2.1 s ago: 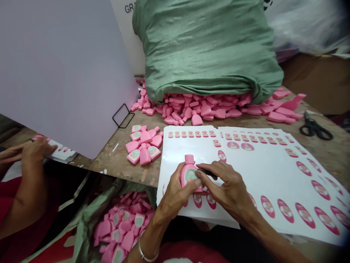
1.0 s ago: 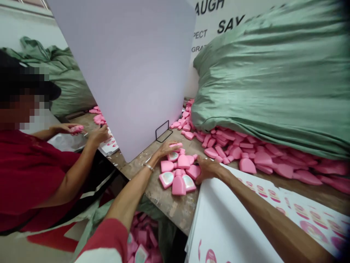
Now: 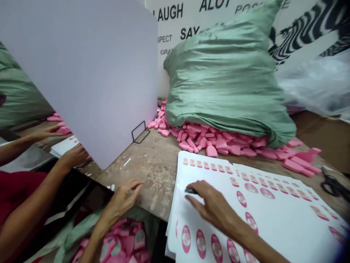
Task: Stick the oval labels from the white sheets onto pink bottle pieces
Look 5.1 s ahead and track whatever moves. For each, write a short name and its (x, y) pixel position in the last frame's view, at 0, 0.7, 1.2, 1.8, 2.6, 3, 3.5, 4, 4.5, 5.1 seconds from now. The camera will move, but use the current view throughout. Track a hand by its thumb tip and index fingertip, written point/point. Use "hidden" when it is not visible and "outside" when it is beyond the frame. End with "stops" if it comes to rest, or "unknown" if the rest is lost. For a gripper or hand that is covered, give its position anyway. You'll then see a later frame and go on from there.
small black knife: (191, 191) (204, 151) (267, 221) (289, 233) outside (250, 222) (251, 224) (252, 230) (270, 238) (255, 234)
white label sheet: (212, 205) (212, 205) (212, 205) (212, 205) (297, 227) (291, 221) stops
pink bottle piece: (211, 150) (193, 148) (185, 207) (191, 206) (200, 208) (226, 227) (226, 226) (228, 225) (226, 220) (226, 219)
green oval label: hidden hidden hidden hidden (240, 224) (240, 224) (240, 224) (239, 222) (245, 225) (231, 223)
left hand: (143, 188)/(146, 187) (167, 192)/(170, 188) (203, 206)/(196, 198) (200, 199)/(195, 200) (209, 203)/(208, 202) (239, 222)/(233, 221) (235, 221)/(232, 219) (234, 218)/(232, 216) (216, 203)/(230, 210) (212, 202)/(226, 207)
right hand: (189, 194)/(185, 191) (204, 154)/(204, 153) (252, 215)/(257, 215) (279, 224)/(276, 232) (334, 235)/(338, 241) (245, 220)/(245, 220) (246, 221)/(245, 222) (243, 226)/(247, 227) (252, 225)/(246, 217) (238, 225)/(234, 217)

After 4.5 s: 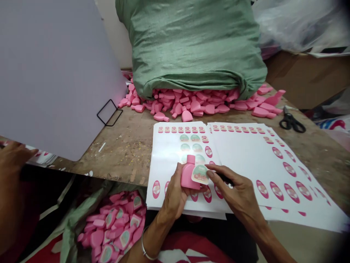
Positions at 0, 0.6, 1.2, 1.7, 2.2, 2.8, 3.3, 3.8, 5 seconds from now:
small black knife: (223, 178) (211, 178) (207, 169) (200, 164) (194, 160) (201, 171) (199, 170) (210, 173) (200, 174)
pink bottle piece: (190, 174) (189, 173) (196, 180) (136, 148) (133, 142) stops
pink bottle piece: hidden hidden hidden hidden (179, 155) (179, 175) (179, 175) hidden (178, 173)
green oval label: (201, 174) (189, 176) (196, 184) hidden hidden hidden hidden hidden hidden
green oval label: (189, 172) (189, 172) (189, 172) (189, 172) (189, 172) (189, 172) (189, 172) (189, 174) (179, 176)
left hand: (179, 162)/(195, 165) (176, 162)/(192, 163) (204, 186)/(204, 172) (138, 152)/(130, 141) (182, 154)/(183, 154) (185, 171)/(184, 172) (184, 171)/(184, 172) unknown
right hand: (209, 172)/(207, 166) (198, 175)/(196, 169) (193, 171)/(197, 152) unknown

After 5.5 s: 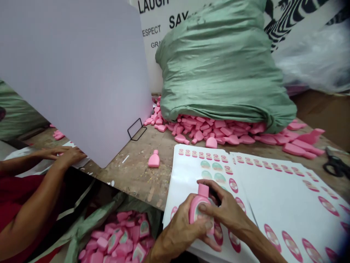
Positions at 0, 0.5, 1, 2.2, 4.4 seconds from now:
small black knife: (214, 197) (215, 140) (213, 173) (225, 188) (224, 191)
pink bottle piece: (201, 207) (157, 173) stops
pink bottle piece: (211, 142) (211, 141) (201, 172) (203, 190) (202, 189)
green oval label: (202, 212) (159, 175) (165, 173) stops
left hand: (219, 227)/(216, 209) (157, 169)/(159, 172) (192, 174)/(194, 170) (206, 185)/(206, 186) (194, 178)/(204, 180)
right hand: (199, 204)/(197, 184) (206, 143)/(218, 143) (200, 184)/(207, 170) (219, 186)/(219, 187) (209, 186)/(206, 185)

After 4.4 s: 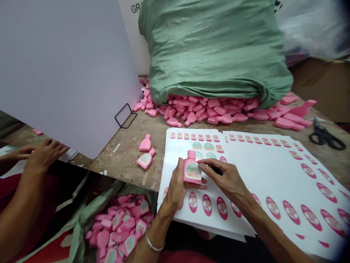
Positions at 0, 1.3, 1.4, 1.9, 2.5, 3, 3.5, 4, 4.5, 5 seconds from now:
small black knife: (214, 169) (225, 117) (226, 116) (229, 170) (228, 166) (227, 167) (231, 167) (234, 169) (235, 176) (226, 172)
pink bottle piece: (192, 169) (145, 151) stops
pink bottle piece: hidden hidden hidden (209, 176) (208, 171) (207, 171) (208, 172) (206, 170) stops
green oval label: (193, 171) (144, 151) stops
green oval label: (214, 169) (214, 169) (214, 169) (214, 169) (214, 169) (214, 169) (214, 169) (215, 169) (208, 173) (205, 172)
left hand: (184, 159)/(194, 160) (155, 155)/(154, 151) (155, 153)/(151, 148) (215, 166)/(217, 165) (215, 166)/(212, 165) (213, 164)/(211, 165) (212, 164)/(211, 165) (210, 163)/(209, 163) (195, 157)/(211, 161) (210, 167)/(212, 160)
right hand: (199, 165)/(197, 164) (223, 119)/(227, 116) (225, 117)/(229, 115) (219, 167)/(217, 170) (224, 165)/(225, 168) (224, 165)/(224, 168) (225, 166)/(225, 166) (226, 166)/(231, 167) (219, 169)/(213, 165) (216, 169)/(212, 164)

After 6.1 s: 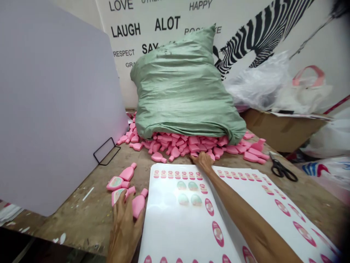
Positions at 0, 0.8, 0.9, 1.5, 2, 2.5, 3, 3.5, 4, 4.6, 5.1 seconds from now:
small black knife: hidden (217, 197) (213, 194) (208, 199) (210, 199) (209, 197) (224, 198) (221, 219) (214, 218) (188, 169) (175, 166)
pink bottle piece: hidden (190, 219) (191, 214) (195, 208) (195, 209) (194, 208) (191, 207) (194, 216) (192, 216) (143, 206) (135, 205)
pink bottle piece: (158, 157) (158, 157) (158, 157) (158, 157) (158, 157) (158, 157) (158, 157) (158, 157) (158, 157) (158, 157) (161, 173)
green oval label: (196, 200) (196, 200) (196, 200) (196, 200) (196, 200) (196, 200) (206, 193) (196, 215) (192, 216) hidden hidden
left hand: (141, 206)/(140, 191) (189, 208)/(193, 210) (195, 204)/(194, 205) (198, 199)/(198, 201) (197, 199)/(197, 200) (197, 200)/(197, 201) (193, 198)/(194, 200) (182, 200)/(198, 203) (199, 217)/(198, 205) (150, 214)/(147, 198) (149, 191)/(141, 174)
right hand: (192, 156)/(200, 156) (217, 200)/(214, 198) (212, 195)/(210, 194) (206, 198)/(205, 201) (206, 197)/(207, 199) (204, 198)/(206, 199) (213, 193)/(217, 198) (204, 212)/(199, 208) (201, 212)/(196, 206) (179, 171)/(180, 167) (171, 175)/(169, 171)

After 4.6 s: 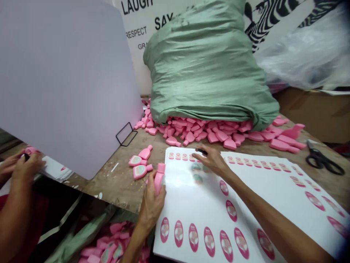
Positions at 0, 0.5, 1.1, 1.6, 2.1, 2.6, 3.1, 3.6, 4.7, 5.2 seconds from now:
small black knife: (202, 152) (189, 148) (208, 175) (207, 176) (208, 176) (225, 176) (214, 187) (209, 185) hidden (226, 169)
pink bottle piece: (159, 179) (152, 178) (145, 177) stops
pink bottle piece: (173, 141) (175, 155) (191, 183) (191, 183) (191, 183) (190, 184) (192, 187) (192, 186) hidden (163, 161)
pink bottle piece: (230, 144) (230, 144) (230, 144) (230, 144) (230, 144) (230, 144) (230, 144) (230, 144) hidden (196, 180)
green oval label: (198, 179) (198, 179) (198, 179) (198, 179) (198, 179) (205, 171) (192, 184) (192, 185) hidden hidden
left hand: (166, 185)/(162, 173) (165, 167)/(157, 153) (195, 175)/(194, 174) (195, 176)/(194, 174) (193, 176)/(193, 174) (189, 172)/(193, 174) (183, 170)/(198, 174) (192, 177)/(196, 174) (161, 167)/(153, 157) (205, 172)/(203, 174)
right hand: (193, 153)/(194, 150) (185, 156)/(183, 153) (206, 175)/(207, 176) (203, 176)/(206, 177) (204, 176)/(207, 175) (210, 171)/(213, 173) (200, 183)/(196, 181) (198, 183)/(196, 177) unknown

